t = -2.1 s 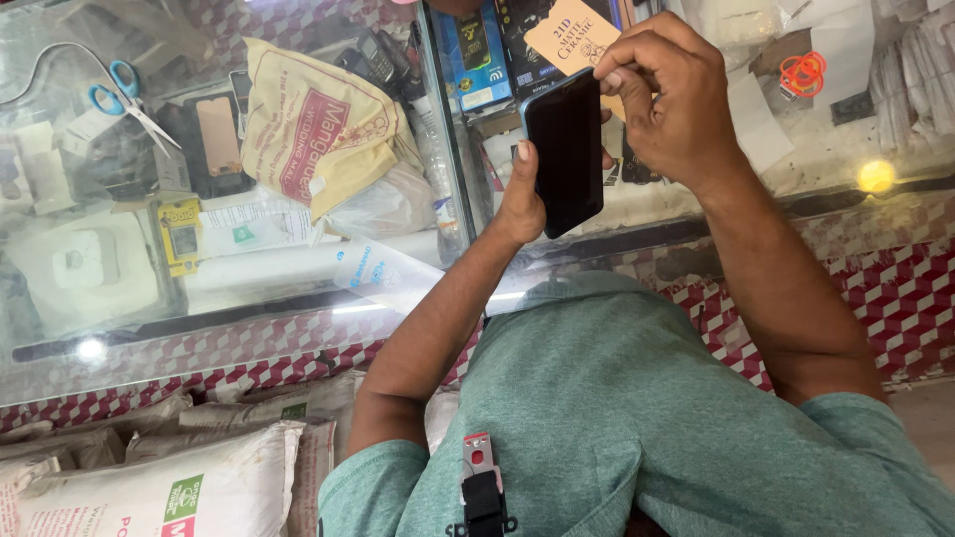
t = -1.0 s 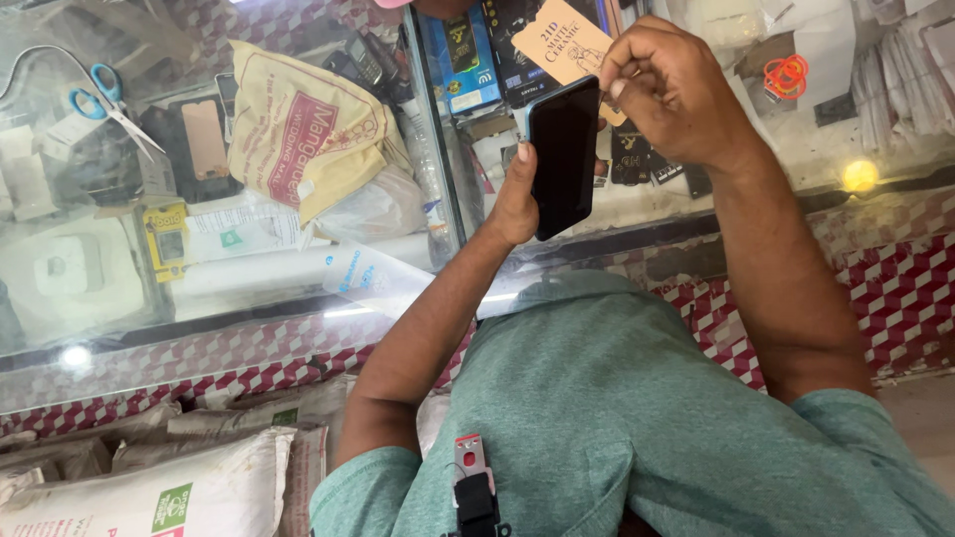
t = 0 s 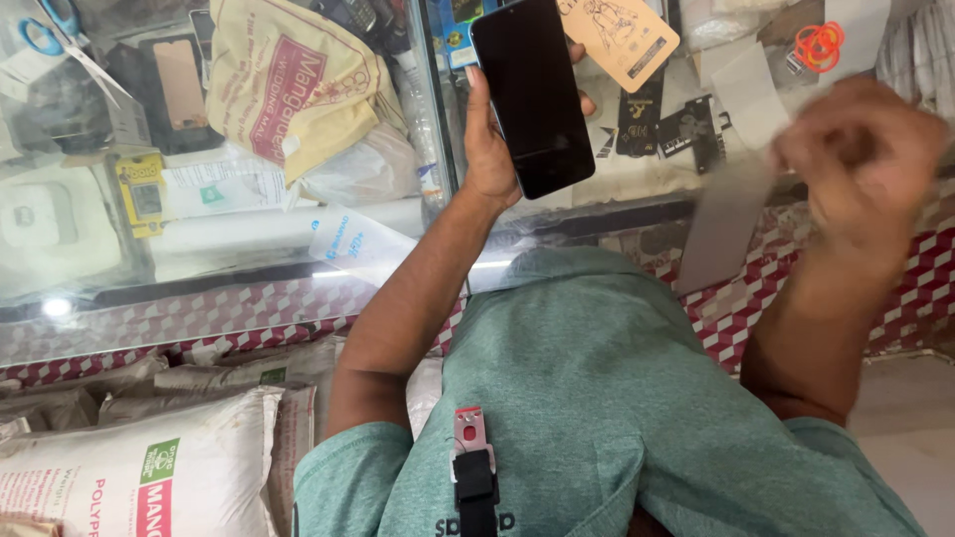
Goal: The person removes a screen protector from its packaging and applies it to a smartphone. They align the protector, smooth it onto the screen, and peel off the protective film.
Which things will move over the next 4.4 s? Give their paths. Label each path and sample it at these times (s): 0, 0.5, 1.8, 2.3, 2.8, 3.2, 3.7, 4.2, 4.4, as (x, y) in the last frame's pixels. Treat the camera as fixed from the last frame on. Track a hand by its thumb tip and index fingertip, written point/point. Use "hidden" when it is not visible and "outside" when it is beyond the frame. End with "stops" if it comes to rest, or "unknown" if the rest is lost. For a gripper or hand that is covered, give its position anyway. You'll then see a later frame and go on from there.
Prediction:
blue smartphone with printed back: (533, 95) (492, 98) (559, 124) (578, 134) (549, 107) (548, 109) (528, 99) (493, 118) (497, 128)
clear black-edged screen protector: (728, 221) (702, 171) stops
orange rubber band: hidden hidden hidden (620, 85) (582, 96) (578, 100) (552, 91) (515, 120) (518, 132)
left hand: (466, 71)/(554, 36) (429, 78)/(512, 34) (483, 93)/(576, 69) (519, 115)/(603, 112) (478, 94)/(583, 90) (478, 96)/(583, 89) (458, 92)/(553, 67) (459, 69)/(481, 73) (470, 73)/(475, 98)
right hand: (780, 141)/(786, 134) (867, 69)/(872, 54) (715, 326)/(700, 334) (615, 124)/(585, 75) (586, 194)/(561, 135) (583, 191)/(564, 139) (599, 145)/(576, 130) (806, 133)/(795, 124) (864, 162)/(858, 158)

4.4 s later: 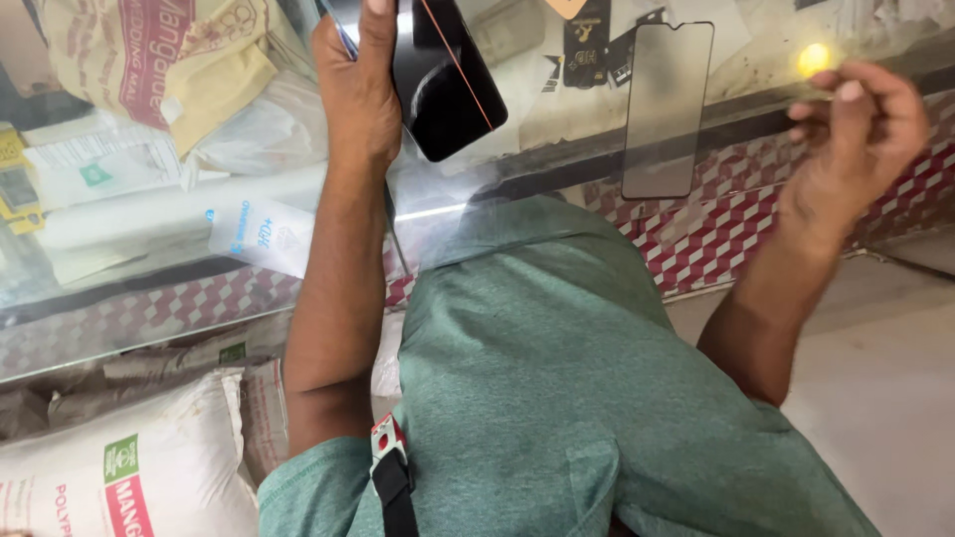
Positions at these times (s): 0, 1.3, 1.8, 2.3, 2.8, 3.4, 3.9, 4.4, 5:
blue smartphone with printed back: (430, 57) (465, 97) (485, 81) stops
black-edged screen protector on orange backing: hidden hidden hidden hidden outside outside (745, 70) (951, 248) (886, 70)
orange rubber band: (455, 60) (490, 96) (509, 76) stops
small purple object: hidden (414, 104) hidden hidden hidden hidden (408, 206) (415, 165) hidden
left hand: outside/(390, 28) (485, 96)/(431, 77) (422, 155)/(395, 136) (434, 154)/(410, 143) (420, 162)/(399, 142) (407, 187)/(383, 153) (453, 219)/(453, 128) (462, 198)/(490, 122) (446, 117)/outside
right hand: (855, 81)/(848, 75) (639, 40)/(677, 13) outside outside outside outside (743, 135)/(765, 118) (910, 301)/(943, 287) (820, 158)/(932, 116)

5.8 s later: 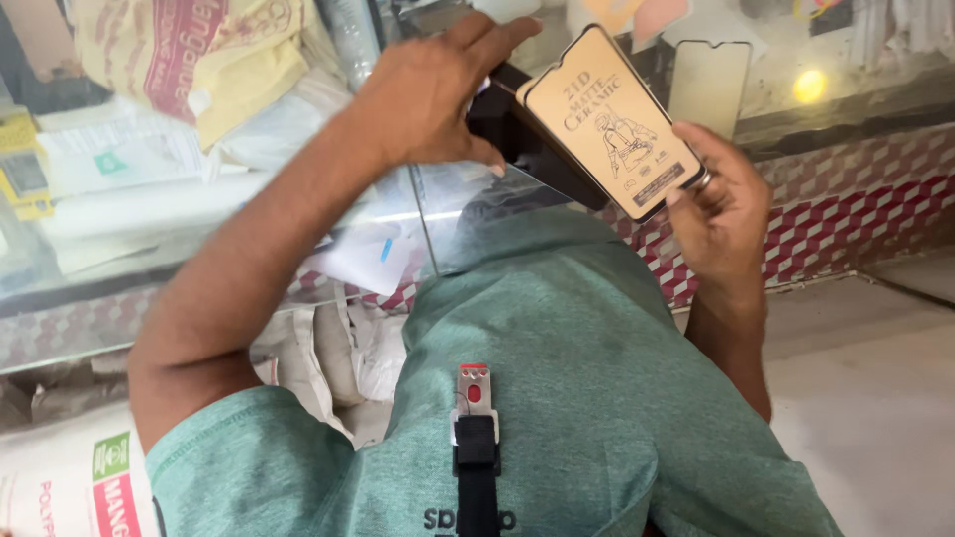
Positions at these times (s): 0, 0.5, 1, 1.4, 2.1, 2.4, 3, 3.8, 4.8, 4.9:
blue smartphone with printed back: (530, 137) (561, 150) (575, 154) (575, 153) (580, 148) (576, 148) (573, 146) (564, 153) (598, 131) (614, 135)
black-edged screen protector on orange backing: (612, 122) (566, 130) (576, 144) (587, 143) (594, 139) (580, 141) (584, 140) (620, 123) (800, 65) (800, 65)
orange rubber band: (515, 97) hidden hidden hidden hidden hidden hidden (519, 91) (569, 134) (575, 139)
left hand: (489, 168)/(530, 24) (483, 159)/(512, 37) (483, 160)/(520, 67) (491, 162)/(534, 67) (479, 163)/(532, 62) (474, 165)/(526, 60) (480, 161)/(527, 64) (480, 165)/(526, 42) (527, 183)/(559, 34) (537, 151)/(554, 42)
right hand: (674, 184)/(686, 130) (660, 154)/(639, 102) (626, 188)/(652, 116) (611, 234)/(653, 130) (614, 232)/(662, 132) (610, 228)/(658, 135) (610, 228)/(659, 135) (656, 203)/(705, 144) (602, 221)/(597, 109) (665, 204)/(564, 142)

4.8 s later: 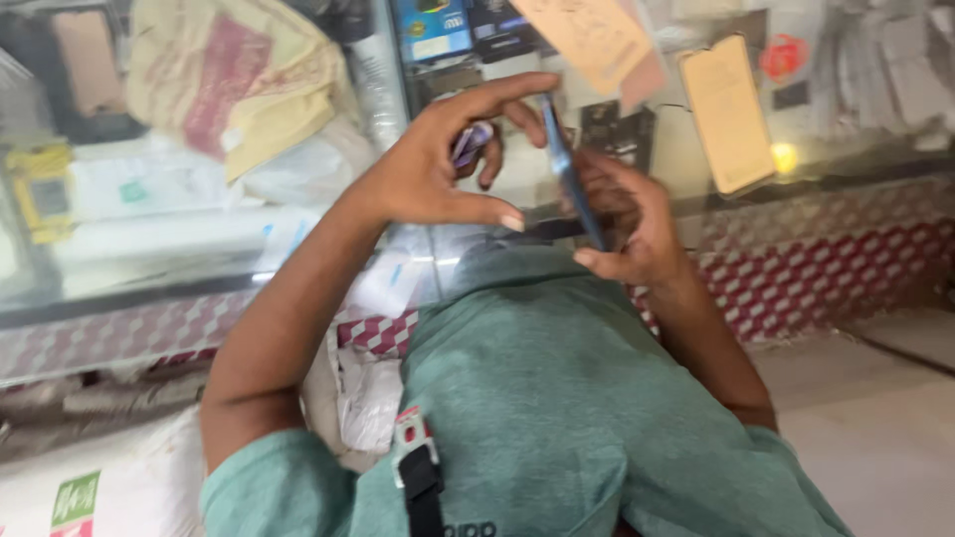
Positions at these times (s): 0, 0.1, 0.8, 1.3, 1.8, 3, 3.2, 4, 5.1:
blue smartphone with printed back: (575, 172) (588, 174) (520, 137) (481, 145) (491, 149) (515, 143) (553, 134) (533, 175) (499, 148)
orange rubber band: (550, 173) (555, 177) (517, 155) (495, 141) (513, 144) (535, 128) (529, 137) (507, 173) (480, 164)
yellow rubber band: hidden hidden hidden hidden hidden hidden hidden (659, 155) (529, 135)
small purple object: (472, 145) (462, 146) (477, 151) hidden hidden hidden (517, 152) hidden hidden
left hand: (515, 214)/(537, 92) (523, 186)/(534, 99) (514, 159)/(518, 101) (420, 114)/(501, 81) (464, 109)/(525, 106) (475, 140)/(530, 73) (517, 169)/(534, 91) (543, 156)/(570, 123) (497, 121)/(518, 89)
right hand: (582, 247)/(573, 155) (634, 229)/(546, 181) (532, 211)/(547, 118) (703, 135)/(710, 103) (790, 108)/(794, 101) (530, 259)/(561, 142) (570, 236)/(545, 161) (667, 156)/(653, 132) (564, 218)/(536, 171)

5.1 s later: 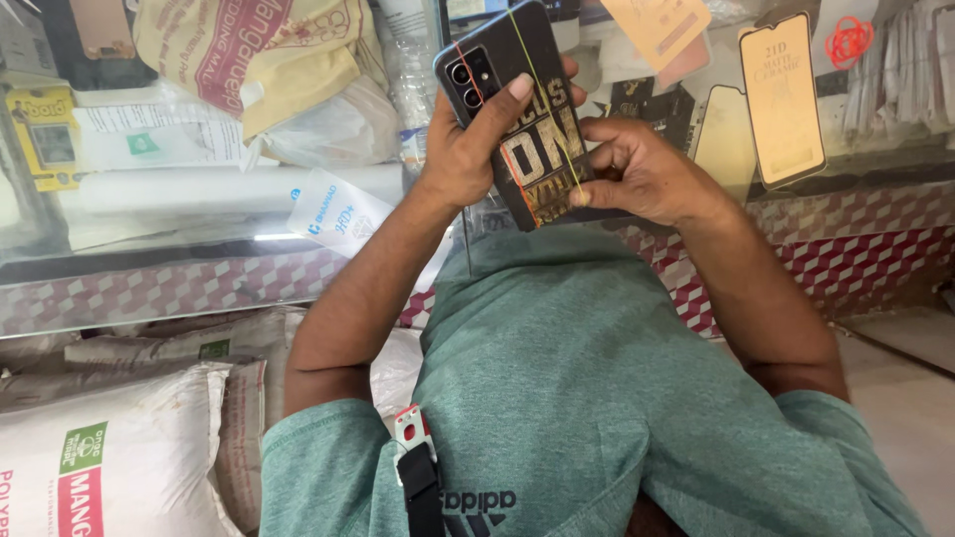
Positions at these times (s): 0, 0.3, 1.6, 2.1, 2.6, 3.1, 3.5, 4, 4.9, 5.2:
blue smartphone with printed back: (516, 115) (496, 106) (486, 96) (499, 87) (521, 96) (530, 102) (540, 101) (577, 135) (514, 74) (502, 65)
orange rubber band: (494, 131) (479, 127) (471, 110) (486, 108) (502, 106) (513, 108) (521, 104) (557, 131) (495, 84) (486, 81)
yellow rubber band: (546, 104) (530, 96) (516, 90) (527, 89) (537, 87) (555, 91) (566, 96) (600, 145) (541, 64) (534, 59)
orange rubber band: hidden hidden hidden hidden hidden (753, 137) (704, 112) (623, 69) (545, 66) (548, 69)
left hand: (518, 85)/(541, 51) (497, 68)/(519, 36) (374, 57)/(492, 22) (494, 93)/(522, 42) (533, 107)/(556, 69) (547, 96)/(574, 70) (555, 93)/(586, 80) (588, 140)/(601, 127) (532, 62)/(550, 46) (517, 61)/(519, 59)
right hand: (577, 195)/(550, 145) (581, 153)/(574, 128) (527, 201)/(553, 103) (517, 218)/(570, 100) (834, 67)/(845, 48) (752, 157)/(757, 166) (672, 296)/(655, 302) (629, 122)/(604, 33) (579, 135)/(565, 106) (580, 137)/(574, 94)

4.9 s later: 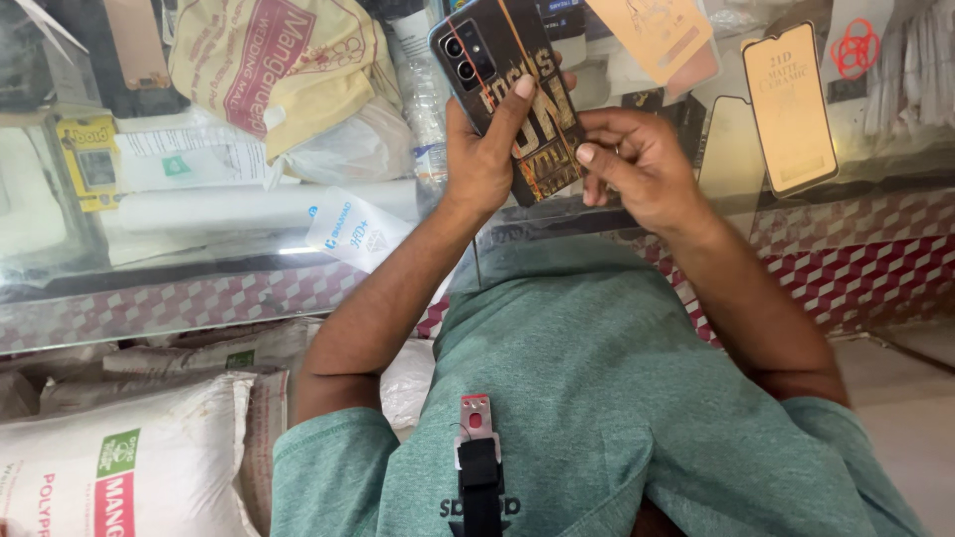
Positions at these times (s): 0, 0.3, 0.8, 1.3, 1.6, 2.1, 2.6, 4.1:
blue smartphone with printed back: (510, 97) (500, 88) (584, 169) (607, 205) (609, 206) (552, 166) (577, 233) (439, 99)
orange rubber band: (492, 107) (485, 103) (563, 157) (592, 195) (598, 197) (547, 167) hidden (457, 104)
yellow rubber band: (537, 87) (531, 81) (606, 171) (628, 211) (630, 216) (574, 160) hidden (415, 107)
orange rubber band: (543, 87) (545, 90) (610, 173) (632, 213) (634, 218) (578, 162) hidden (413, 107)
left hand: (527, 86)/(546, 68) (514, 84)/(517, 81) (574, 167)/(623, 142) (622, 219)/(647, 192) (610, 237)/(654, 209) (531, 145)/(590, 130) (561, 242)/(591, 210) (431, 85)/(435, 64)
right hand: (578, 153)/(564, 125) (579, 155)/(572, 114) (721, 67)/(674, 68) (668, 118)/(641, 112) (648, 124)/(649, 115) (832, 68)/(842, 61) (813, 72)/(828, 63) (783, 453)/(779, 436)

